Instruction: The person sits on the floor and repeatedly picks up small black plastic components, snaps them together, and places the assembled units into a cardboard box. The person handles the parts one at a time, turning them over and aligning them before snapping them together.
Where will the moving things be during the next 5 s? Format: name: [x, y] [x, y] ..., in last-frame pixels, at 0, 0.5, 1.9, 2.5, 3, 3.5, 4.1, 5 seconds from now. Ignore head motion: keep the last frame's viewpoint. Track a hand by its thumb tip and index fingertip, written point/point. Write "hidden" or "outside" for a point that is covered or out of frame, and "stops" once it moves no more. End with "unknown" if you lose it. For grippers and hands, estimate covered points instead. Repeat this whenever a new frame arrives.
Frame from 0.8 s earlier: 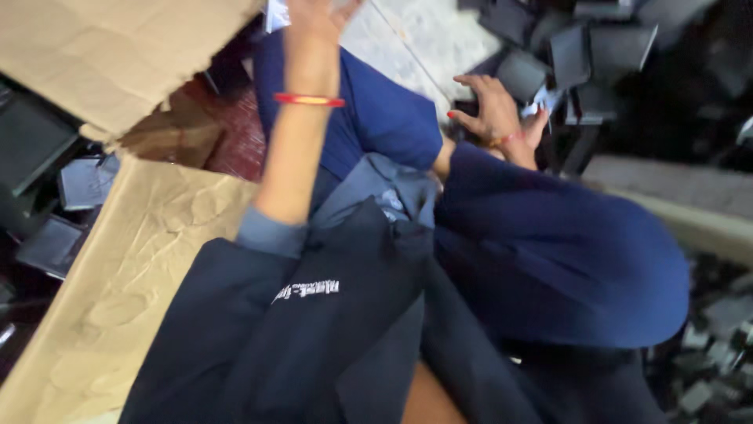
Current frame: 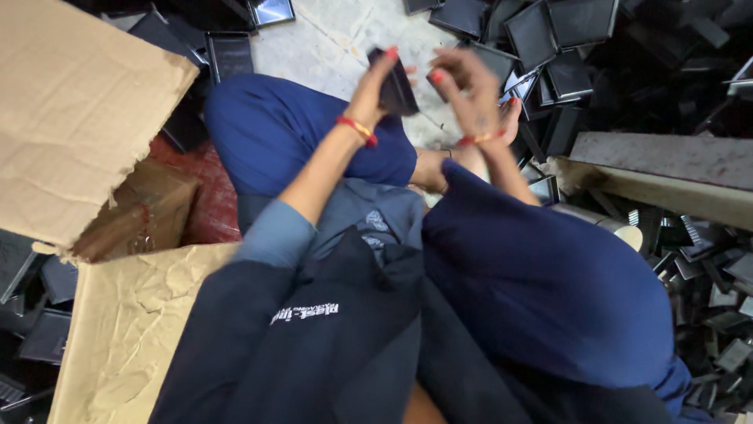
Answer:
black plastic case half: [394, 82] [373, 51] [394, 83] [419, 98] [358, 72] [343, 88] [371, 90] [374, 104]
black plastic case half: [494, 66] [465, 17] [403, 80] [426, 98] [361, 72] [348, 88] [375, 91] [378, 106]
black plastic case half: hidden [462, 68] [462, 68] [462, 68] [445, 78] [425, 63] [401, 45] [415, 47]
glossy black plastic case half: hidden hidden hidden hidden hidden outside [417, 39] [438, 60]
left hand: [389, 49]/[400, 43] [347, 9]/[386, 14] [397, 52]/[402, 34] [415, 99]/[416, 71] [334, 13]/[360, 38] [329, 29]/[354, 28] [381, 34]/[391, 57] [401, 57]/[408, 43]
right hand: [436, 76]/[438, 52] [470, 27]/outside [405, 79]/[412, 44] [432, 100]/[436, 84] [433, 110]/[459, 55] outside [402, 61]/[412, 14] [429, 25]/[430, 2]

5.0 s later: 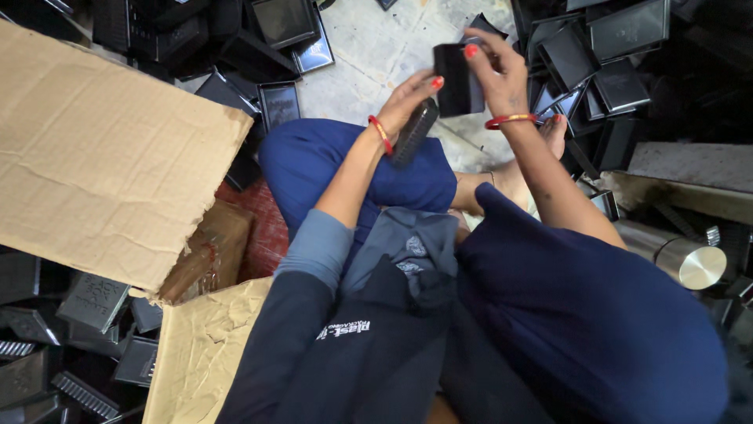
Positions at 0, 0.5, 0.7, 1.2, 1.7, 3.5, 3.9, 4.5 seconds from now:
black plastic case half: [413, 132] [412, 136] [414, 137] [418, 140] [399, 98] hidden hidden hidden
black plastic case half: [416, 133] [415, 137] [417, 138] [422, 141] [404, 98] hidden hidden hidden
black plastic case half: [452, 80] [444, 90] [442, 89] [446, 97] [419, 91] hidden hidden hidden
glossy black plastic case half: [475, 85] [480, 77] [463, 88] [454, 97] [428, 89] hidden hidden hidden
ribbed black plastic case: hidden hidden hidden hidden hidden outside outside [426, 98]
left hand: [437, 86]/[443, 71] [439, 85]/[447, 85] [439, 84]/[448, 91] [444, 93]/[448, 87] [371, 45]/[403, 53] [404, 132]/[405, 116] [422, 116]/[424, 98] [419, 90]/[411, 69]
right hand: [465, 53]/[465, 31] [479, 48]/[474, 31] [469, 53]/[459, 46] [449, 73]/[444, 55] [428, 107]/[439, 69] unknown

